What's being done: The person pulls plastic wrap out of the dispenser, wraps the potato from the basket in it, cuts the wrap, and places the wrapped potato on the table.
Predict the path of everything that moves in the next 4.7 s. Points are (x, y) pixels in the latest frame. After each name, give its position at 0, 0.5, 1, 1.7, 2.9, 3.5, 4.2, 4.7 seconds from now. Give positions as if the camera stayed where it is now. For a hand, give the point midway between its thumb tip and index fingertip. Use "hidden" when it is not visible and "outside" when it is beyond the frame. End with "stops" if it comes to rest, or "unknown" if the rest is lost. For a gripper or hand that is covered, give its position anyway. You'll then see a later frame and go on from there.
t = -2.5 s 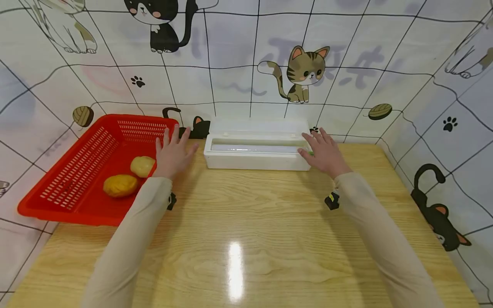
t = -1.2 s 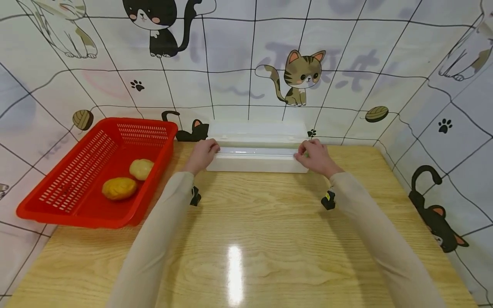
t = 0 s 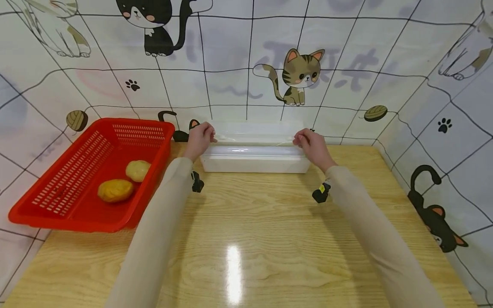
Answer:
clear plastic wrap sheet: (255, 145) (255, 143) (255, 140) (255, 134) (255, 121) (255, 113) (254, 109) (254, 118)
left hand: (216, 131) (216, 124) (214, 116) (209, 104) (201, 72) (195, 51) (189, 42) (189, 70)
right hand: (300, 137) (301, 131) (303, 121) (305, 107) (313, 77) (318, 55) (323, 45) (329, 78)

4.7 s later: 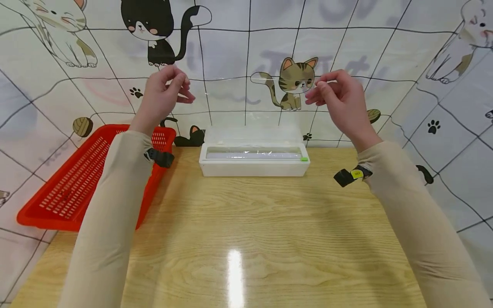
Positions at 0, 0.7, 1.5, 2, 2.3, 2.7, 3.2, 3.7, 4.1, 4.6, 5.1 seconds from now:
clear plastic wrap sheet: (251, 121) (252, 157) (253, 195) (252, 202) (252, 206) (252, 208) (252, 209) (253, 208) (251, 208) stops
left hand: (190, 78) (186, 149) (206, 225) (207, 244) (206, 252) (204, 256) (207, 255) (207, 255) (202, 246) (189, 237) (196, 234)
right hand: (320, 84) (326, 146) (310, 222) (304, 242) (303, 250) (301, 255) (301, 252) (303, 257) (300, 250) stops

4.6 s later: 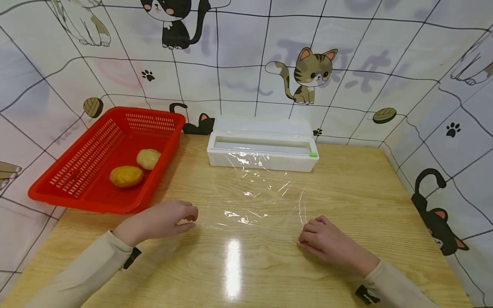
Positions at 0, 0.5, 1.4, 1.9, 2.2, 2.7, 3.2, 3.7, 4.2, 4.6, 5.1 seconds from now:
pale yellow potato: (149, 159) (149, 159) (149, 159) (156, 155) (155, 151) (153, 145) (162, 135) (195, 147) (234, 178) (258, 196) (267, 205)
left hand: (197, 226) (204, 223) (159, 147) (168, 157) unknown

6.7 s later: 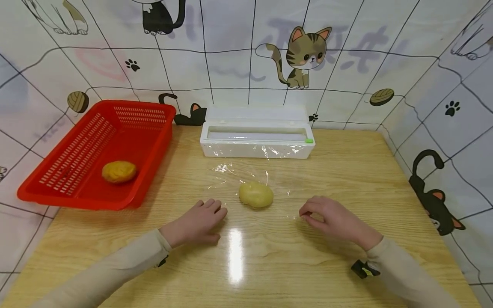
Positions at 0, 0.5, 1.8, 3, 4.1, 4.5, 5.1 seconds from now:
clear plastic wrap sheet: (254, 188) (255, 185) (256, 182) stops
left hand: (222, 227) (212, 224) (216, 200) (215, 195) (216, 194) (217, 194) (216, 199)
right hand: (305, 219) (306, 211) (302, 189) (300, 198) (298, 201) stops

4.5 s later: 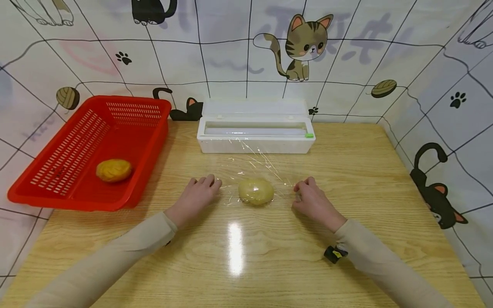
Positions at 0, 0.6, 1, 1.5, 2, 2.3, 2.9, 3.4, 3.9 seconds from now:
left hand: (216, 192) (214, 197) (209, 198) (208, 197) (254, 189) (256, 186) (255, 188) (255, 189) (253, 202)
right hand: (299, 198) (298, 198) (299, 198) (300, 198) (268, 181) (263, 182) (265, 185) (263, 199) (262, 199)

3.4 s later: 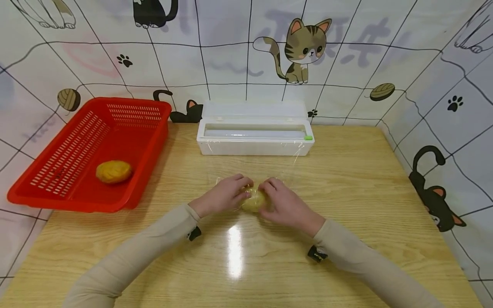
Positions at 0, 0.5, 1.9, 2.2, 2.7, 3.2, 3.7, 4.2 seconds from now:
clear plastic wrap sheet: (254, 178) (254, 177) (255, 167) stops
pale yellow potato: (255, 199) (256, 200) (255, 180) (255, 176) (253, 172) (253, 170) stops
left hand: (255, 191) (252, 204) (255, 185) (254, 178) (251, 170) (251, 168) (252, 163) (254, 162)
right hand: (263, 201) (262, 201) (260, 183) (261, 177) (258, 171) (262, 169) (261, 165) (271, 161)

